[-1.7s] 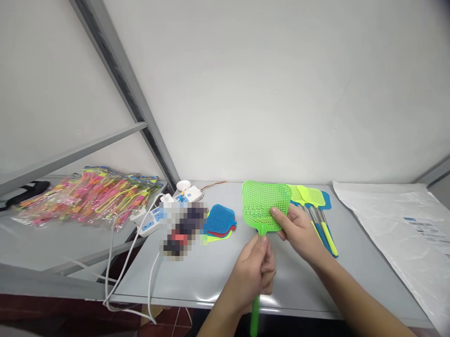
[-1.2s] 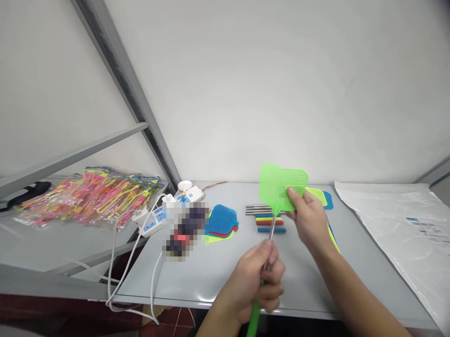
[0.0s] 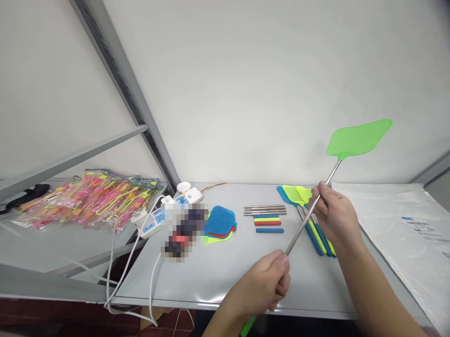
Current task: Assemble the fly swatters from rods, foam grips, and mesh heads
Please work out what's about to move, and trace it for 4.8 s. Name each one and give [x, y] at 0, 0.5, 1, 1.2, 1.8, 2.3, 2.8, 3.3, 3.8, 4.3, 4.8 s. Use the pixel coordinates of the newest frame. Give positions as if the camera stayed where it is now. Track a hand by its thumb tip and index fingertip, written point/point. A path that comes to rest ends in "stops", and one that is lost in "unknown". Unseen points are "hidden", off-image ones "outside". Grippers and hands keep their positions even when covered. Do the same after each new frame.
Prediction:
green fly swatter: [322, 191] [328, 191] [325, 195] [344, 191] [352, 191] [365, 201] [371, 195] [369, 210] [354, 220] [334, 225] [310, 227]
left hand: [288, 256]/[283, 276] [285, 257]/[279, 277] [284, 256]/[280, 273] [285, 263]/[279, 284] [280, 262]/[273, 283] [274, 263]/[271, 282] [283, 255]/[285, 274] [267, 257]/[268, 274] [254, 262]/[255, 278] [249, 259]/[250, 275] [256, 253]/[258, 273]
right hand: [321, 186]/[312, 200] [322, 192]/[314, 203] [305, 213]/[296, 228] [333, 198]/[325, 213] [342, 195]/[331, 205] [332, 210]/[324, 225] [311, 229]/[299, 232] [315, 226]/[294, 218] [303, 232]/[283, 223] [304, 230]/[286, 219] [302, 228]/[288, 223]

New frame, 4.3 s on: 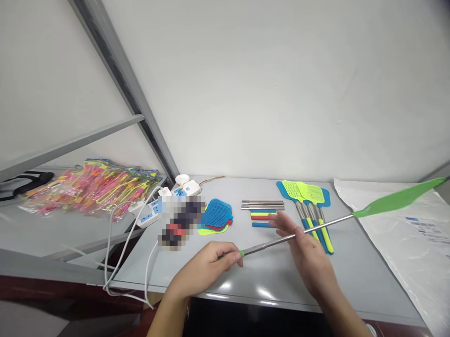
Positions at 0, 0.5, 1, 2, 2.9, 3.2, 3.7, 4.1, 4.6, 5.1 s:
green fly swatter: [330, 223] [305, 224] [286, 226] [314, 189] [308, 199] stops
telescopic metal rod: [262, 200] [262, 200] [262, 200] [262, 200] [262, 200] [262, 200] [262, 202] [262, 202] [266, 185] [295, 200]
blue foam grip: [265, 225] [265, 225] [265, 225] [265, 225] [265, 225] [265, 225] [265, 225] [265, 225] [266, 226] [264, 237]
left hand: [240, 252]/[241, 268] [248, 247]/[249, 267] [259, 244]/[261, 265] [292, 232]/[296, 233] [257, 227]/[259, 228] [256, 228]/[260, 230] [244, 234]/[248, 229] [220, 224]/[220, 211] [255, 230]/[254, 226] [265, 240]/[267, 235]
right hand: [298, 226]/[281, 215] [296, 225]/[283, 219] [306, 217]/[298, 209] [321, 200]/[326, 210] [313, 209]/[320, 218] [308, 202]/[316, 213] [255, 197]/[258, 200] [253, 200]/[256, 203] [261, 181]/[262, 184] [300, 190]/[300, 190]

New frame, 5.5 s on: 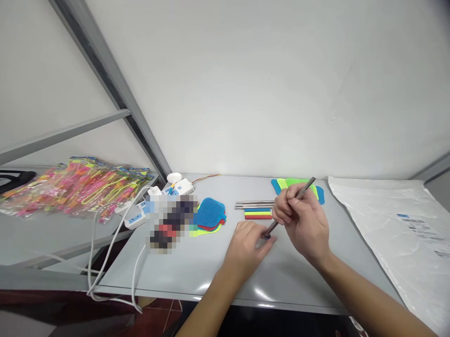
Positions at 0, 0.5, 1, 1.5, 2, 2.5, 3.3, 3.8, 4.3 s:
telescopic metal rod: [290, 206] [289, 211] [278, 227] [239, 235] [207, 239] [190, 231] [229, 216] [239, 187] [219, 183]
blue foam grip: [266, 236] [271, 239] [267, 243] [242, 251] [216, 260] [188, 269] [232, 251] [250, 217] [244, 209]
blue mesh swatter head: [210, 213] [210, 213] [210, 213] [210, 213] [210, 213] [212, 215] [237, 189] [282, 186] [295, 260]
left hand: [273, 239]/[268, 239] [279, 235]/[275, 236] [271, 245]/[270, 255] [237, 248]/[244, 264] [207, 241]/[218, 258] [188, 244]/[194, 250] [229, 226]/[238, 235] [237, 181]/[242, 203] [218, 180]/[236, 196]
right hand: [286, 199]/[291, 202] [282, 208]/[286, 212] [286, 200]/[291, 228] [247, 198]/[249, 238] [205, 205]/[211, 227] [205, 204]/[216, 198] [241, 180]/[242, 184] [293, 183]/[288, 179] [257, 221]/[261, 231]

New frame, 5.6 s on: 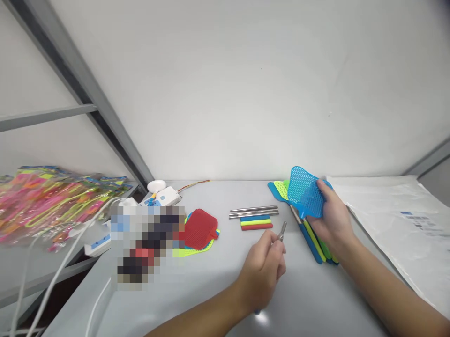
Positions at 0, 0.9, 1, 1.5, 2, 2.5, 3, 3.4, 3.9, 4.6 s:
telescopic metal rod: [280, 238] [282, 234] [283, 233] [284, 217] [278, 225] [270, 238] [266, 238] [271, 228] [272, 221] [284, 203]
blue foam grip: [258, 304] [259, 300] [257, 296] [258, 240] [252, 274] [251, 292] [252, 291] [249, 282] [248, 274] [243, 273]
blue mesh swatter head: [307, 192] [302, 194] [302, 194] [317, 183] [298, 192] [285, 199] [279, 195] [290, 187] [294, 180] [312, 157]
left hand: [278, 242]/[281, 255] [280, 240]/[282, 253] [279, 236]/[283, 250] [295, 207]/[293, 219] [282, 216]/[283, 234] [273, 224]/[277, 242] [268, 223]/[274, 240] [272, 220]/[275, 239] [269, 222]/[279, 240] [271, 225]/[272, 245]
right hand: [316, 179]/[314, 178] [316, 184]/[309, 185] [317, 183]/[311, 185] [332, 175]/[327, 176] [309, 187]/[308, 199] [295, 193]/[295, 208] [270, 213]/[273, 233] [280, 203]/[275, 212] [276, 204]/[272, 215] [292, 190]/[283, 196]

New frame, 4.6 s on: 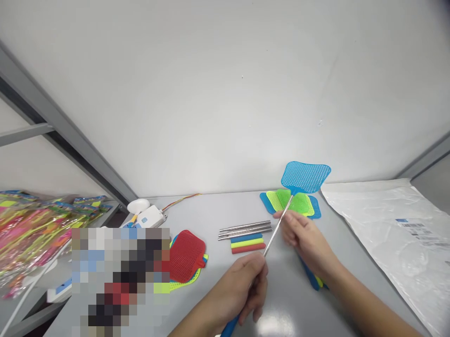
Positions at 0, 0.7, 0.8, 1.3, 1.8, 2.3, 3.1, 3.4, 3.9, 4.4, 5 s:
telescopic metal rod: [276, 229] [301, 220] [306, 218] [298, 215] [326, 207] [330, 209] [344, 198] [349, 201] [345, 207] [345, 208] [336, 209]
blue foam grip: [230, 327] [210, 324] [208, 323] [211, 325] hidden hidden hidden hidden hidden hidden hidden
blue mesh swatter head: [304, 177] [371, 153] [385, 150] [367, 145] outside outside hidden hidden hidden outside outside
left hand: [263, 257]/[265, 282] [266, 259]/[257, 287] [265, 259]/[256, 289] [264, 257]/[270, 279] [255, 261]/[243, 288] [255, 263]/[242, 288] [254, 265]/[243, 290] [247, 264]/[239, 283] [244, 256]/[241, 277] [246, 255]/[244, 277] [236, 252]/[233, 272]
right hand: [284, 214]/[275, 218] [299, 211]/[294, 222] [303, 209]/[298, 219] [265, 247]/[263, 258] [318, 203]/[312, 214] [284, 233]/[275, 243] [283, 237]/[275, 244] [301, 222]/[293, 227] [288, 228]/[284, 233] [289, 227]/[286, 235] [316, 209]/[303, 221]

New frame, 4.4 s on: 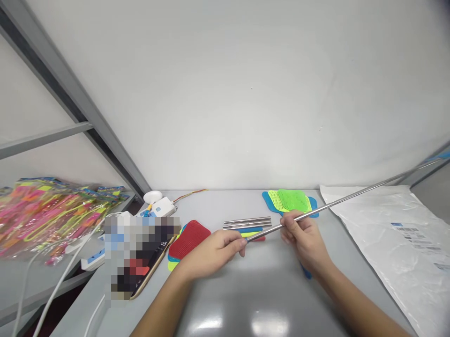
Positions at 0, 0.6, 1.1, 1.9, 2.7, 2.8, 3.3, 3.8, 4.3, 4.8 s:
telescopic metal rod: [334, 203] [327, 204] [328, 208] [303, 226] [272, 234] [269, 231] [260, 231] [278, 227] [319, 219] [311, 217]
blue foam grip: hidden hidden [249, 242] hidden hidden hidden hidden [268, 263] [323, 259] [318, 250]
blue mesh swatter head: [444, 155] [443, 157] [437, 157] [394, 201] [322, 208] [318, 202] [303, 207] [291, 183] [314, 187] [305, 190]
left hand: [247, 240]/[245, 258] [239, 237]/[235, 254] [251, 241]/[248, 259] [248, 243]/[245, 260] [255, 242]/[251, 262] [250, 240]/[248, 259] [248, 236]/[245, 256] [274, 256]/[282, 249] [270, 254]/[273, 264] [263, 248]/[267, 257]
right hand: [286, 218]/[283, 225] [310, 204]/[298, 214] [302, 210]/[286, 209] [314, 204]/[291, 209] [298, 216]/[274, 206] [309, 209]/[289, 199] [303, 208]/[298, 195] [271, 233]/[272, 241] [311, 225]/[314, 227] [307, 220]/[307, 208]

